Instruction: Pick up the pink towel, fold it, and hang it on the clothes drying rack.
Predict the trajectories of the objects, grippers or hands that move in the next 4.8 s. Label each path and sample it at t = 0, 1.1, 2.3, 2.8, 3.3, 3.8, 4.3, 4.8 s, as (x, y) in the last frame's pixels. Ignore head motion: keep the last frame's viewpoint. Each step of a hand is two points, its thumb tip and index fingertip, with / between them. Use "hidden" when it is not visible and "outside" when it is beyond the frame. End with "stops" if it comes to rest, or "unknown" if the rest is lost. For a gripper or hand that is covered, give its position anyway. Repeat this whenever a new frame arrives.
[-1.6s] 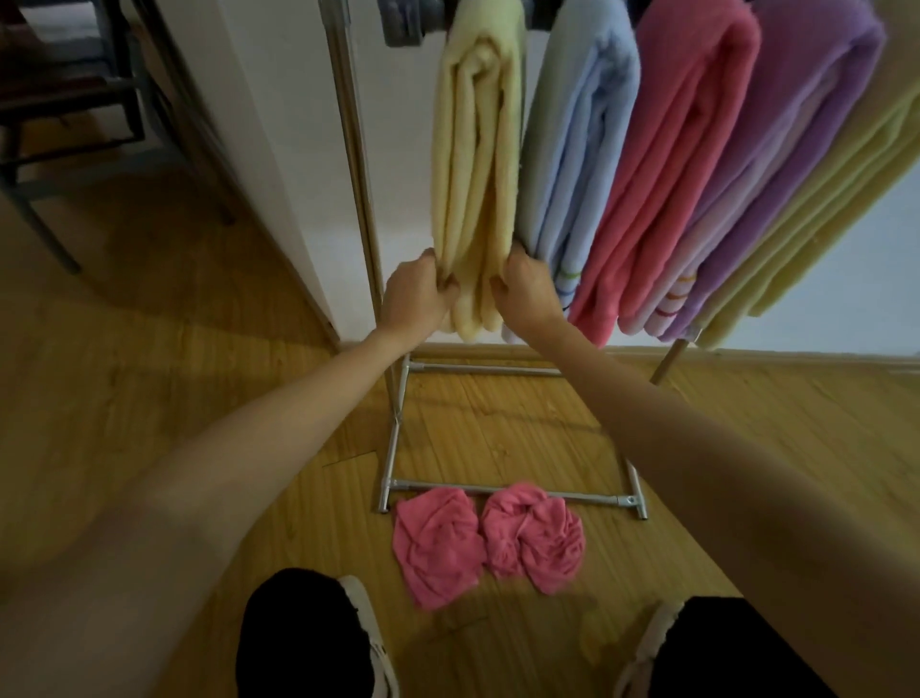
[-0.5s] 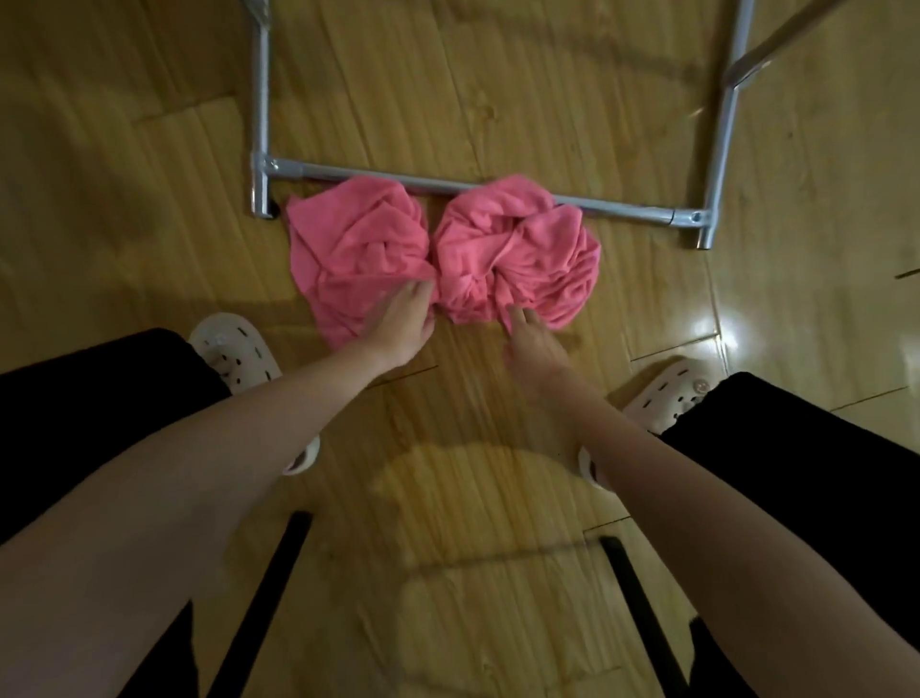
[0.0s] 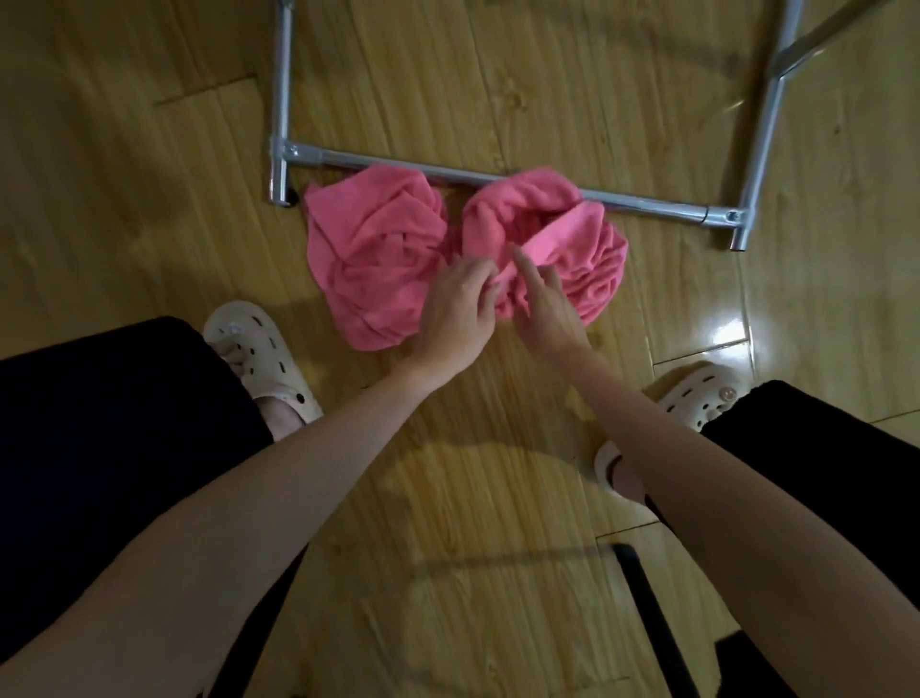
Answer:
pink towel: (543, 243) outside hidden hidden hidden hidden hidden hidden
right hand: (520, 300)/(514, 248) outside unknown

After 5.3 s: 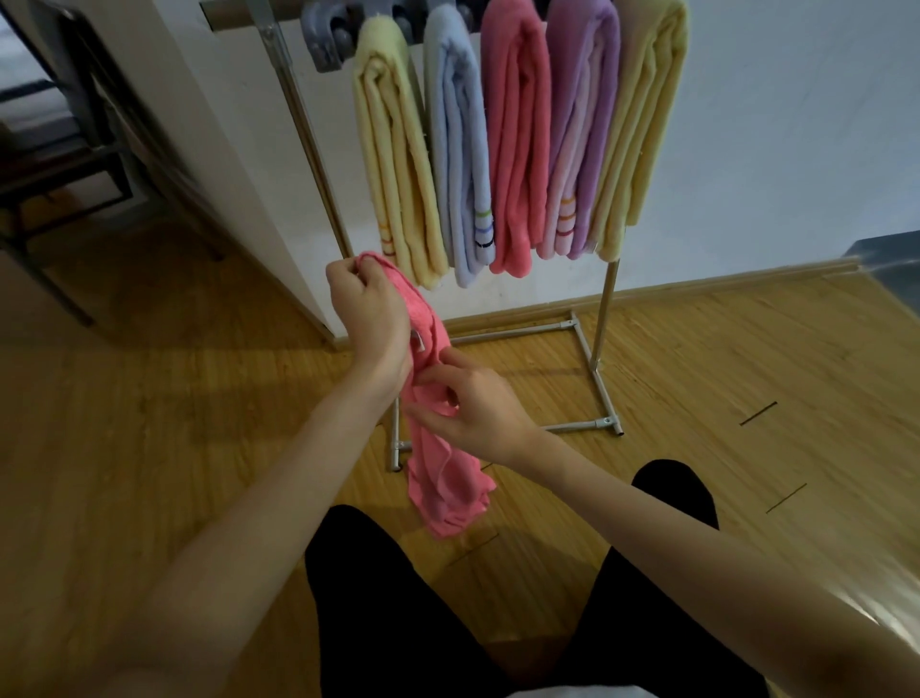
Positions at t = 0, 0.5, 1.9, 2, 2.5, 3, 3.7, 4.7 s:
pink towel: (436, 403) (442, 422) (485, 393) (485, 392) (513, 432) (530, 409) (511, 404) (500, 376)
left hand: (363, 260)/(375, 257) (344, 260)/(354, 253) (411, 289)/(438, 292) (420, 297)/(454, 287) (468, 408)/(517, 388) (521, 360)/(513, 365) (518, 304)/(501, 303) (514, 258)/(496, 251)
right hand: (401, 403)/(414, 388) (418, 360)/(424, 366) (564, 268)/(568, 258) (562, 272)/(557, 258) (527, 283)/(507, 280) (548, 273)/(530, 272) (529, 290)/(518, 282) (528, 257)/(518, 237)

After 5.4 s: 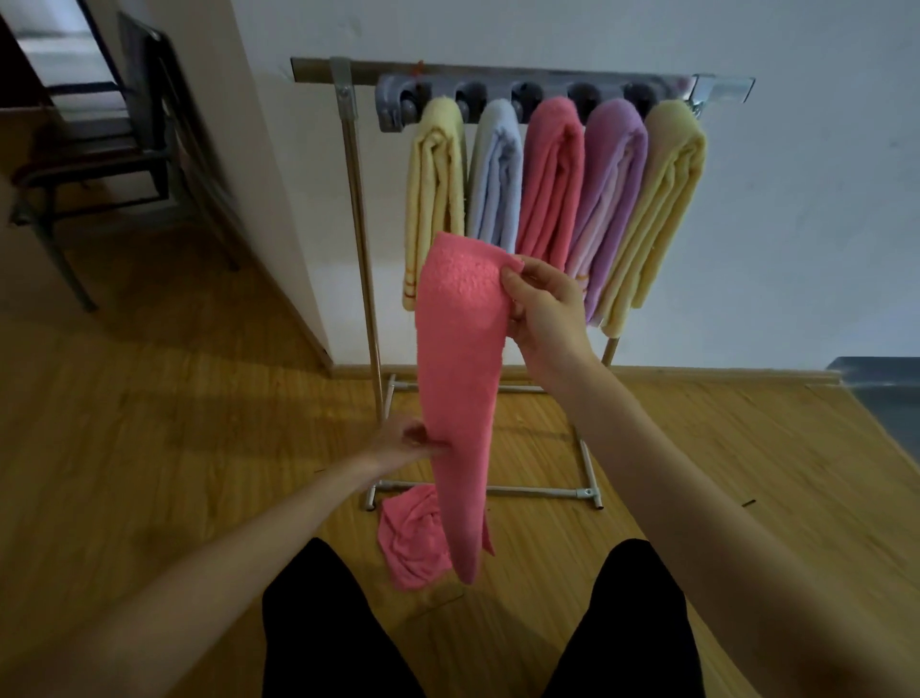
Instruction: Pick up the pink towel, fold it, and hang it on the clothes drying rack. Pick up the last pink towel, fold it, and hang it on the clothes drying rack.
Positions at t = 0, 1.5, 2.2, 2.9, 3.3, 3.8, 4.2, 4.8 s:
pink towel: (460, 396) (462, 429) (419, 335) (346, 74) (353, 107) (357, 180) (358, 192) (404, 315)
left hand: (452, 453)/(447, 442) (458, 400)/(463, 412) (378, 348)/(406, 345) (307, 103)/(335, 74) (340, 125)/(364, 89) (354, 184)/(371, 152) (362, 196)/(376, 169) (369, 363)/(386, 339)
right hand: (503, 274)/(496, 266) (484, 415)/(491, 425) (478, 344)/(451, 356) (389, 137)/(383, 117) (393, 167)/(406, 110) (404, 196)/(393, 163) (406, 201)/(395, 164) (448, 327)/(427, 289)

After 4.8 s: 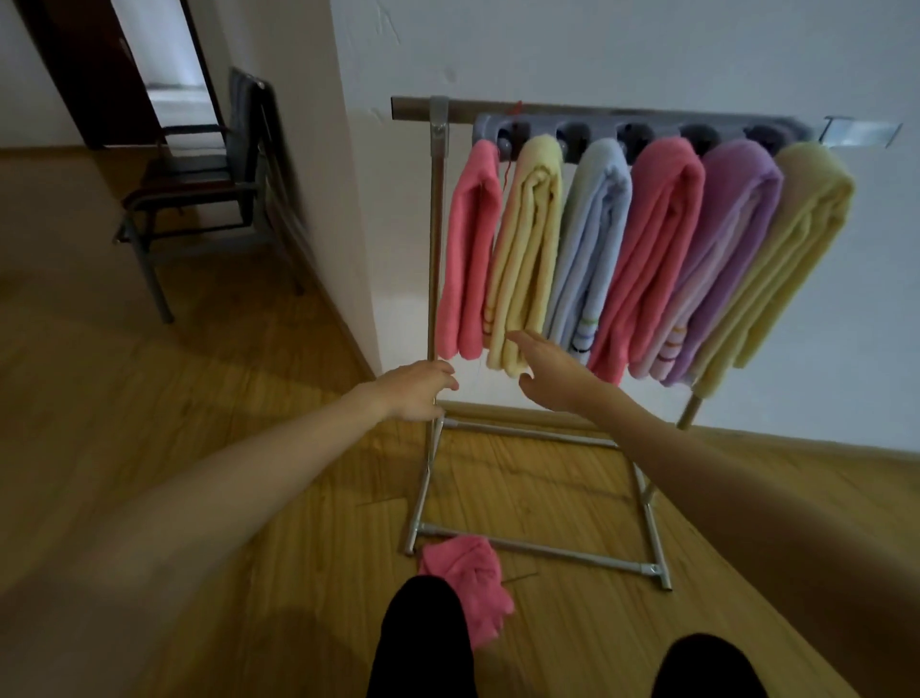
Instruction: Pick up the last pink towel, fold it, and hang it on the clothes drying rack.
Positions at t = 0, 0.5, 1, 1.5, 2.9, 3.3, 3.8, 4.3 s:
pink towel: (471, 580) (471, 580) (471, 580) (465, 561) (570, 596) (583, 641) (573, 611) (624, 602)
left hand: (439, 406)/(457, 380) (465, 557)/(459, 547) (449, 597)/(449, 591) (469, 609)/(461, 602) (541, 460)/(538, 472) (552, 451)/(556, 467) (532, 441)/(536, 463) (532, 453)/(531, 411)
right hand: (531, 374)/(509, 331) (536, 560)/(528, 522) (517, 610)/(508, 594) (498, 617)/(491, 589) (593, 539)/(602, 553) (580, 604)/(571, 596) (606, 511)/(588, 508) (567, 428)/(551, 422)

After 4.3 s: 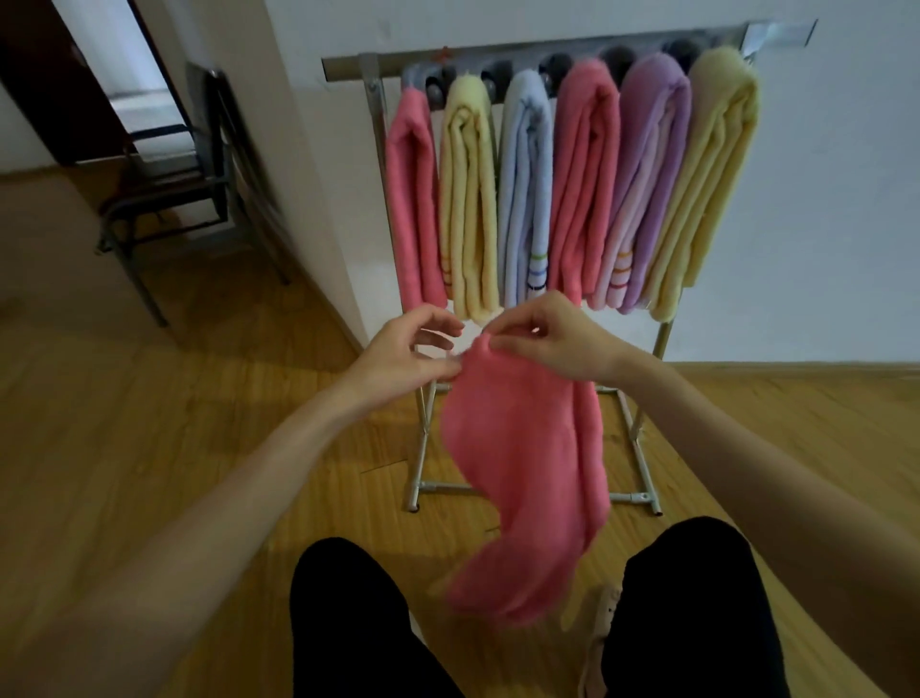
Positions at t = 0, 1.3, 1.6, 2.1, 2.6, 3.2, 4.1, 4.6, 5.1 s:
pink towel: (529, 461) (520, 430) (518, 436) (476, 427) (425, 408) (442, 435) (499, 420) (501, 430) (521, 462)
left hand: (465, 365)/(464, 329) (481, 349)/(470, 363) (455, 312)/(453, 346) (406, 297)/(428, 317) (374, 269)/(396, 289) (356, 308)/(382, 320) (440, 311)/(454, 313) (461, 342)/(487, 321) (474, 425)/(525, 408)
right hand: (494, 339)/(480, 336) (487, 301)/(480, 297) (511, 329)/(516, 338) (547, 368)/(538, 355) (477, 404)/(462, 399) (491, 340)/(492, 344) (596, 308)/(592, 311) (583, 312)/(564, 291) (547, 315)/(524, 312)

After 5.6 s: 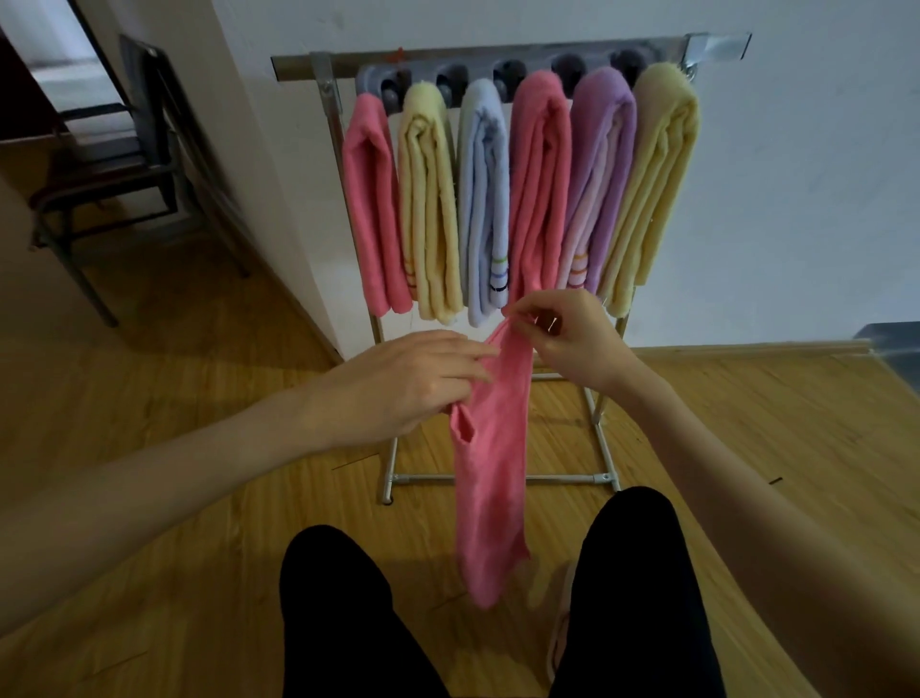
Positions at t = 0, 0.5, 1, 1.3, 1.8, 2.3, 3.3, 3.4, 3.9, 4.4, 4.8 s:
pink towel: (492, 453) (479, 441) (476, 450) (487, 439) (475, 419) (468, 409) (453, 438) (442, 443) (462, 430) (452, 385) (421, 315)
left hand: (459, 402)/(464, 401) (483, 348)/(473, 351) (495, 337)/(475, 342) (500, 318)/(486, 323) (458, 392)/(437, 319) (463, 466)/(458, 448) (484, 382)/(479, 397) (481, 385)/(485, 400) (467, 395)/(470, 405) (426, 344)/(437, 334) (373, 329)/(405, 314)
right hand: (524, 321)/(506, 317) (498, 333)/(495, 322) (500, 327)/(488, 319) (507, 323)/(498, 297) (501, 294)/(490, 281) (499, 270)/(489, 256) (535, 431)/(498, 412) (515, 432)/(473, 407) (484, 408)/(487, 410) (517, 378)/(484, 350) (482, 306)/(438, 304)

